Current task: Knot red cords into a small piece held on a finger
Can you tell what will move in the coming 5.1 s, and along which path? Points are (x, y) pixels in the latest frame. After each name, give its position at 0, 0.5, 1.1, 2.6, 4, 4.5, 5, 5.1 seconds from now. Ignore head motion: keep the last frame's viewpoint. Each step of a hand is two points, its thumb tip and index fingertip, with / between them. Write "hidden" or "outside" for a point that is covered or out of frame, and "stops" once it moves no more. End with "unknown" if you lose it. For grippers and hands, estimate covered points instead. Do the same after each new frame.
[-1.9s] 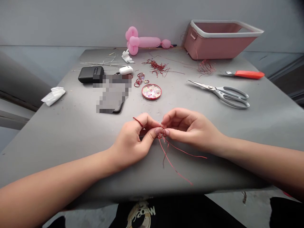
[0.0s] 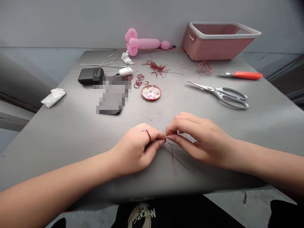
red cord ring with loose ends: (166, 140) (165, 141) (163, 137) (168, 137) (166, 140) (168, 140) (169, 144) (170, 148)
left hand: (160, 142)/(164, 143) (158, 139)/(162, 143) (162, 135)/(162, 140) (167, 140)/(163, 138) (166, 140)/(165, 138) (166, 138)/(164, 143) (165, 143)/(164, 150) (166, 149)/(164, 155)
right hand: (173, 134)/(170, 140) (172, 141)/(176, 154) (170, 142)/(174, 150) (168, 137)/(166, 139) (173, 138)/(177, 146) (166, 139)/(167, 140) (167, 141)/(168, 141) (167, 143)/(169, 147)

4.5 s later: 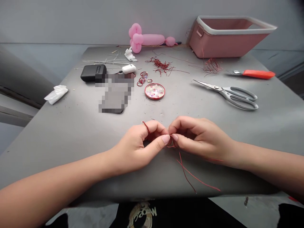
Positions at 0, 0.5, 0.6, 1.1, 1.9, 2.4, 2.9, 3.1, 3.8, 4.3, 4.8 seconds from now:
red cord ring with loose ends: (171, 141) (173, 146) (174, 149) (171, 147) (174, 148) (174, 150) (172, 152) (174, 154) (168, 139) (168, 140) (165, 139)
left hand: (169, 139)/(167, 144) (169, 144)/(167, 151) (170, 150)/(167, 156) (167, 147)/(168, 153) (167, 144)/(169, 151) (167, 144)/(171, 148) (170, 148)/(169, 151) (170, 152)/(172, 155) (164, 136)/(163, 137) (165, 136)/(164, 137) (161, 133)/(160, 136)
right hand: (170, 140)/(171, 141) (171, 142)/(171, 142) (171, 144)/(173, 148) (181, 147)/(181, 155) (182, 153)/(178, 155) (175, 157)/(176, 153) (173, 152)/(179, 154) (175, 148)/(178, 153) (170, 143)/(168, 143) (169, 145)/(171, 144) (166, 141)/(166, 143)

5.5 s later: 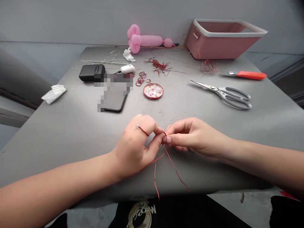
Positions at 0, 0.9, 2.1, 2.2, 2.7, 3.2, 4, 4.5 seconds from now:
red cord ring with loose ends: (164, 139) (170, 140) (169, 142) (169, 142) (167, 144) (168, 146) (169, 145) (171, 135)
left hand: (159, 133)/(160, 138) (166, 136)/(166, 143) (161, 139)/(162, 146) (160, 140)/(163, 146) (161, 142)/(163, 148) (162, 140)/(164, 144) (168, 147)/(170, 144) (168, 136)/(164, 134)
right hand: (162, 146)/(163, 145) (173, 141)/(177, 145) (170, 142)/(174, 144) (172, 140)/(174, 147) (177, 148)/(177, 159) (169, 147)/(170, 148) (173, 138)/(179, 147) (172, 132)/(169, 137)

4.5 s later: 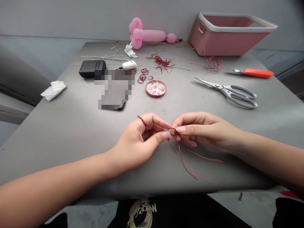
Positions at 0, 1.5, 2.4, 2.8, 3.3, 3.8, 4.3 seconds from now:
red cord ring with loose ends: (175, 134) (169, 141) (170, 144) (170, 136) (172, 135) (176, 138) (173, 136)
left hand: (172, 135)/(168, 133) (166, 137)/(167, 144) (175, 139)/(169, 141) (171, 136)/(169, 134) (170, 134)/(170, 132) (173, 136)/(170, 132) (172, 137)/(172, 132)
right hand: (176, 131)/(173, 136) (179, 147)/(176, 153) (172, 152)/(173, 146) (172, 137)/(175, 140) (172, 138)/(169, 139) (180, 140)/(178, 140) (173, 142)/(181, 141)

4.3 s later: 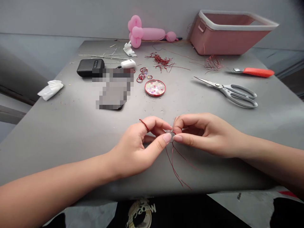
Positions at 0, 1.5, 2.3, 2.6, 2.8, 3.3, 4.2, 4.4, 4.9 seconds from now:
red cord ring with loose ends: (172, 136) (171, 140) (170, 136) (170, 136) (170, 137) (181, 148) (176, 157) (175, 151) (173, 147)
left hand: (171, 137)/(171, 132) (176, 151)/(176, 146) (166, 141)/(167, 143) (167, 141)/(165, 139) (166, 142)/(167, 140) (177, 145)/(179, 154) (181, 148)/(170, 156) (173, 144)/(172, 154) (170, 143)/(171, 151)
right hand: (172, 142)/(180, 142) (181, 140)/(179, 144) (183, 145)/(174, 147) (180, 138)/(180, 144) (181, 140)/(176, 146) (189, 143)/(185, 146) (186, 142)/(181, 150) (184, 142)/(181, 148) (182, 145)/(180, 153)

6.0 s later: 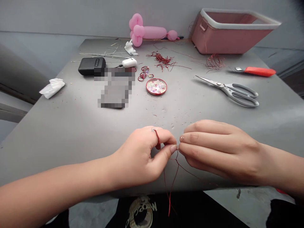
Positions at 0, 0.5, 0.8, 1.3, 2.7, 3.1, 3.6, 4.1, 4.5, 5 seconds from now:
red cord ring with loose ends: (177, 153) (174, 143) (176, 136) (177, 136) (177, 141) (174, 137) (173, 136) (171, 132) (171, 132) (175, 136)
left hand: (172, 148)/(173, 155) (169, 140)/(169, 145) (171, 138)/(175, 138) (173, 140)/(176, 143) (177, 138)/(171, 139) (179, 131)/(167, 135) (181, 140)/(170, 133) (174, 126)/(167, 128) (172, 127)/(165, 129) (181, 133)/(165, 134)
right hand: (184, 154)/(190, 163) (178, 144)/(178, 144) (189, 132)/(181, 136) (185, 137)/(180, 145) (178, 142)/(179, 143) (175, 144)/(179, 143) (174, 135)/(181, 140) (177, 125)/(170, 139) (170, 143)/(166, 136) (175, 136)/(172, 134)

